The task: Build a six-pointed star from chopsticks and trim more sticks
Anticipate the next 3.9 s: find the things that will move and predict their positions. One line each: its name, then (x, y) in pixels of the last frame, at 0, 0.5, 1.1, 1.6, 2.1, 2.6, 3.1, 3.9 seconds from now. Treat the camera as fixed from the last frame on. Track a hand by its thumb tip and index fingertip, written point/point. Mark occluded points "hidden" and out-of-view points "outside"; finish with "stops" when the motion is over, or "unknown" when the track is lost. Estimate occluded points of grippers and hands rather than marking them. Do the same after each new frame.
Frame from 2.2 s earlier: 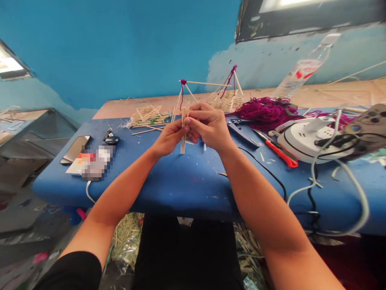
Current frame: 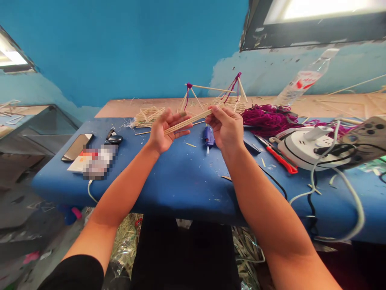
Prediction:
bundle of wooden chopsticks: (188, 122) (196, 118) (190, 108) (187, 101) (181, 90) (182, 90) (188, 93) (192, 104)
dark blue cutting shears: (250, 144) (250, 144) (238, 130) (242, 93) (203, 103) (198, 108) (202, 109) (199, 112)
left hand: (173, 105)/(186, 114) (189, 121)/(185, 126) (181, 114)/(178, 121) (178, 110)/(174, 117) (173, 106)/(171, 111) (173, 104)/(171, 113) (174, 106)/(172, 115) (182, 112)/(178, 119)
right hand: (211, 105)/(211, 111) (210, 104)/(209, 113) (229, 134)/(242, 131) (239, 109)/(241, 112) (202, 109)/(195, 115) (187, 124)/(187, 118) (203, 127)/(199, 116) (196, 123)/(198, 126)

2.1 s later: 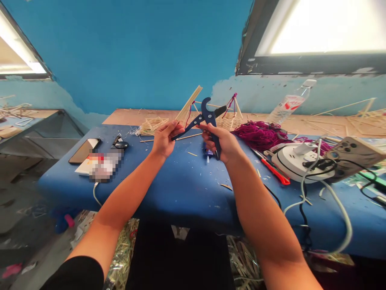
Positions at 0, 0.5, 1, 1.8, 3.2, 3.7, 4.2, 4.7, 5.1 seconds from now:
bundle of wooden chopsticks: (188, 106) (188, 106) (194, 109) (197, 118) (198, 117) (200, 117) (199, 117) (198, 118) (187, 114)
dark blue cutting shears: (207, 118) (205, 123) (206, 123) (203, 125) (201, 124) (201, 125) (200, 125) (201, 127) (193, 121)
left hand: (179, 118)/(177, 123) (179, 116)/(178, 124) (182, 119)/(178, 126) (188, 124)/(183, 129) (187, 125)/(184, 130) (189, 123)/(184, 129) (190, 123)/(184, 129) (190, 124)/(184, 131) (181, 120)/(177, 125)
right hand: (205, 122)/(198, 127) (192, 134)/(191, 129) (205, 138)/(202, 128) (199, 134)/(200, 137) (202, 139)/(198, 132) (200, 138)/(199, 137) (199, 137)/(198, 138) (193, 139)/(199, 142) (191, 133)/(198, 134)

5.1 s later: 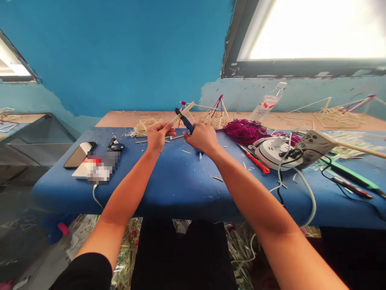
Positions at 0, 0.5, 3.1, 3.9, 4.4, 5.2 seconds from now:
bundle of wooden chopsticks: (180, 115) (169, 111) (176, 124) (186, 128) (186, 136) (186, 133)
dark blue cutting shears: (186, 122) (178, 117) hidden hidden hidden hidden
left hand: (175, 121)/(171, 126) (166, 118)/(163, 123) (179, 123)/(176, 130) (188, 126)/(186, 134) (193, 140)/(189, 139) (191, 134)/(187, 136)
right hand: (185, 133)/(190, 133) (179, 129)/(186, 127) (290, 80)/(274, 86) (186, 124)/(186, 128) (184, 131)/(187, 138) (186, 127)/(189, 132)

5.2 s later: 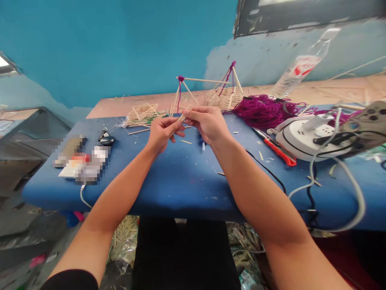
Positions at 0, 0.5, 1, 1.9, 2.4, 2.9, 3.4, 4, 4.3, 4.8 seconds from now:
bundle of wooden chopsticks: (182, 119) (181, 118) (182, 117) (172, 108) (175, 115) (179, 115) (180, 115) (187, 134) (186, 138) (189, 122)
red utility knife: (277, 149) (277, 149) (264, 142) (195, 105) (193, 112) (223, 98) (204, 111) (201, 123) (200, 125) (213, 116)
left hand: (187, 121)/(184, 123) (188, 118)/(181, 126) (187, 118)/(182, 127) (177, 108)/(174, 118) (182, 112)/(180, 120) (183, 115)/(180, 123) (183, 115)/(182, 122) (195, 138)/(191, 138) (192, 146)/(190, 142) (193, 128)/(190, 130)
right hand: (181, 112)/(185, 119) (190, 117)/(189, 118) (263, 146)/(261, 144) (193, 110)/(193, 114) (188, 114)/(193, 122) (212, 102)/(214, 111) (193, 111)/(203, 120) (178, 127)/(190, 134) (183, 133)/(190, 138) (184, 115)/(195, 125)

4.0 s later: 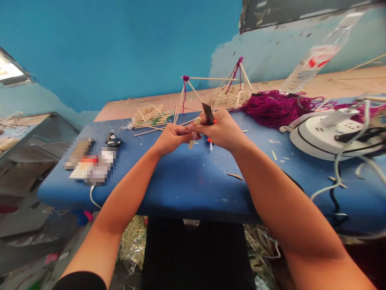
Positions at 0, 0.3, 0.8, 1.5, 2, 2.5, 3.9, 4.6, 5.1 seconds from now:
bundle of wooden chopsticks: (194, 134) (193, 138) (196, 122) (188, 114) (189, 115) (190, 117) (191, 137) (191, 138) (186, 128)
red utility knife: (209, 122) (207, 124) (223, 113) (227, 103) (215, 108) (217, 110) (207, 125) (209, 122) (202, 124)
left hand: (202, 138)/(198, 138) (200, 146)/(197, 142) (200, 127)/(197, 130) (194, 116)/(186, 126) (194, 116)/(187, 126) (195, 117)/(188, 127) (199, 148)/(196, 143) (202, 140)/(195, 144) (190, 129)/(191, 138)
right hand: (185, 127)/(197, 134) (190, 133)/(197, 138) (191, 114)/(202, 125) (215, 98)/(217, 115) (206, 114)/(217, 127) (208, 111)/(217, 119) (189, 134)/(195, 140) (192, 126)/(197, 133) (198, 124)/(202, 133)

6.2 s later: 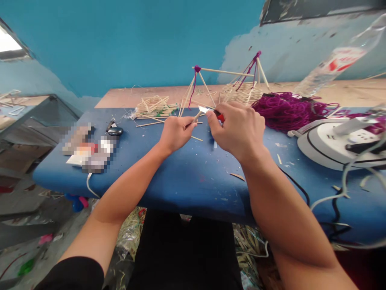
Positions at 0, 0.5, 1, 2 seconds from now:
bundle of wooden chopsticks: (194, 119) (197, 127) (199, 127) (182, 142)
red utility knife: (218, 115) (232, 107) (277, 102) (267, 153)
left hand: (195, 124)/(196, 130) (202, 131)/(202, 133) (205, 136)/(203, 137) (154, 168)/(146, 178)
right hand: (207, 113)/(211, 121) (233, 96)/(230, 111) (266, 109)/(260, 102) (175, 135)/(186, 142)

